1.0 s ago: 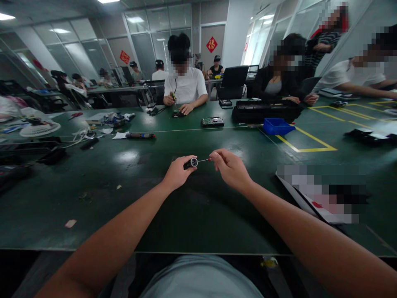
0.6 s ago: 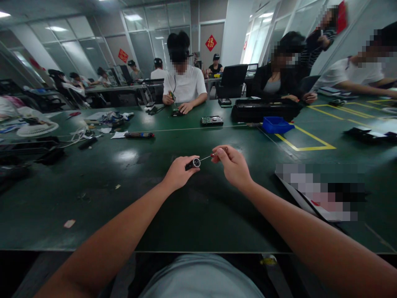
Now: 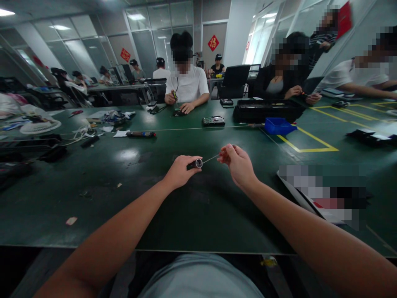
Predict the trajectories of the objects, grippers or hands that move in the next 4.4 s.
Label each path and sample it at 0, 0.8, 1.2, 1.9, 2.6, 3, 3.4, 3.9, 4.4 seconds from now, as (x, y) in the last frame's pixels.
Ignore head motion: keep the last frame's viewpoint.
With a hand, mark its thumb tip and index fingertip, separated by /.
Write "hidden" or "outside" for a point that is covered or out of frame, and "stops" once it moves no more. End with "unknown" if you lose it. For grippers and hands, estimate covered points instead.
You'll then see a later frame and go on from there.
right hand: (226, 143)/(222, 150) (220, 150)/(216, 152) (215, 150)/(218, 157) (217, 154)/(212, 150) (223, 145)/(219, 151) (226, 144)/(223, 150) (220, 150)/(218, 152) (217, 152)/(215, 154) (218, 152)/(215, 154)

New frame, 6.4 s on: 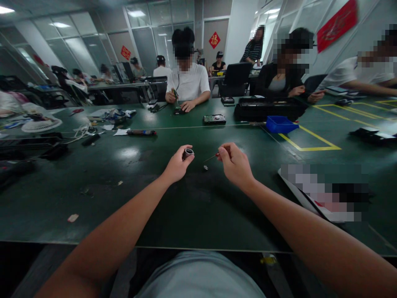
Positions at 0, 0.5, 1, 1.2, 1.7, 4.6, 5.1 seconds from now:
black cylindrical part with silver ring: (188, 153) (186, 155) (201, 165) (203, 166) (152, 150) (27, 183) (26, 183)
left hand: (193, 156)/(192, 148) (195, 153)/(193, 155) (206, 170)/(205, 165) (207, 171)/(206, 168) (158, 145)/(158, 144) (31, 180)/(27, 175) (32, 177)/(27, 173)

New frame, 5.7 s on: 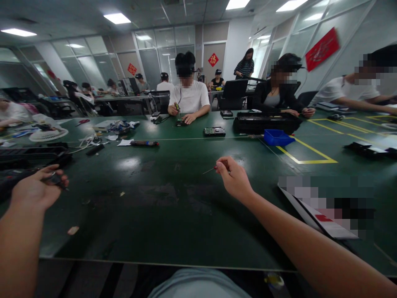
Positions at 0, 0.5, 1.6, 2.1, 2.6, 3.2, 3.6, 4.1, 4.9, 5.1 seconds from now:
black cylindrical part with silver ring: (56, 180) (134, 165) (204, 179) (204, 179) (203, 176) (201, 176) (200, 174) (200, 174) stops
small red-handled screwdriver: (214, 169) (214, 169) hidden hidden (213, 245) (218, 167) (216, 166) (213, 167) (215, 166) (216, 166)
left hand: (58, 176)/(56, 169) (134, 160)/(138, 152) (208, 184)/(212, 175) (207, 185)/(211, 175) (207, 181)/(210, 172) (206, 181)/(209, 171) (205, 180)/(207, 170) (205, 179)/(207, 170) (202, 178)/(204, 168) (202, 178)/(205, 168)

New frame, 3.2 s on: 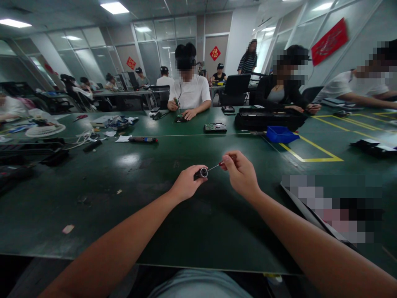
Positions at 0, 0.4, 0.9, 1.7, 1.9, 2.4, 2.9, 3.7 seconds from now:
left hand: (206, 179)/(209, 169) (205, 178)/(208, 168) (205, 178)/(207, 168) (202, 176)/(204, 165) (202, 176)/(205, 166) (201, 175)/(203, 167) (203, 172)/(199, 167) (202, 171)/(202, 170)
right hand: (224, 157)/(222, 160) (220, 154)/(220, 162) (214, 158)/(213, 163) (223, 155)/(218, 159) (225, 154)/(221, 159) (230, 152)/(227, 158) stops

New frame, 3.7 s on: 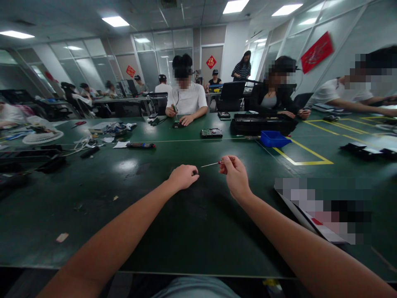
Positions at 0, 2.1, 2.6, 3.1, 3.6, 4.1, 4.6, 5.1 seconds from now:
black cylindrical part with silver ring: (194, 172) hidden hidden (39, 186) (149, 162) (190, 178) (188, 175) (189, 175)
small red-handled screwdriver: (216, 163) (211, 168) (211, 168) (210, 168) (212, 167) (211, 171) (207, 168) (207, 170)
right hand: (224, 157)/(222, 160) (216, 159)/(214, 164) (215, 160)/(213, 165) (215, 160)/(213, 165) (219, 159)/(216, 164) (215, 160)/(215, 168) (214, 162)/(213, 164) (213, 164)/(212, 166)

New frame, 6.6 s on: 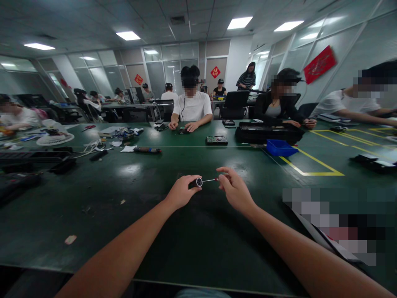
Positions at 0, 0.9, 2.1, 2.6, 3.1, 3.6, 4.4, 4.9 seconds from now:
small red-handled screwdriver: (215, 180) (216, 179) (213, 180) (214, 178) (214, 179) (215, 179) (221, 174) (220, 174)
left hand: (200, 188)/(202, 178) (201, 188)/(203, 177) (200, 188)/(201, 177) (200, 188)/(201, 176) (200, 189)/(202, 178) (200, 189)/(201, 179) (203, 183)/(205, 181) (199, 187)/(201, 186)
right hand: (220, 174)/(216, 173) (223, 169)/(221, 175) (218, 175)/(216, 177) (221, 174)/(218, 176) (221, 173)/(218, 176) (220, 174)/(218, 177) (230, 169)/(226, 171) (228, 170)/(224, 172)

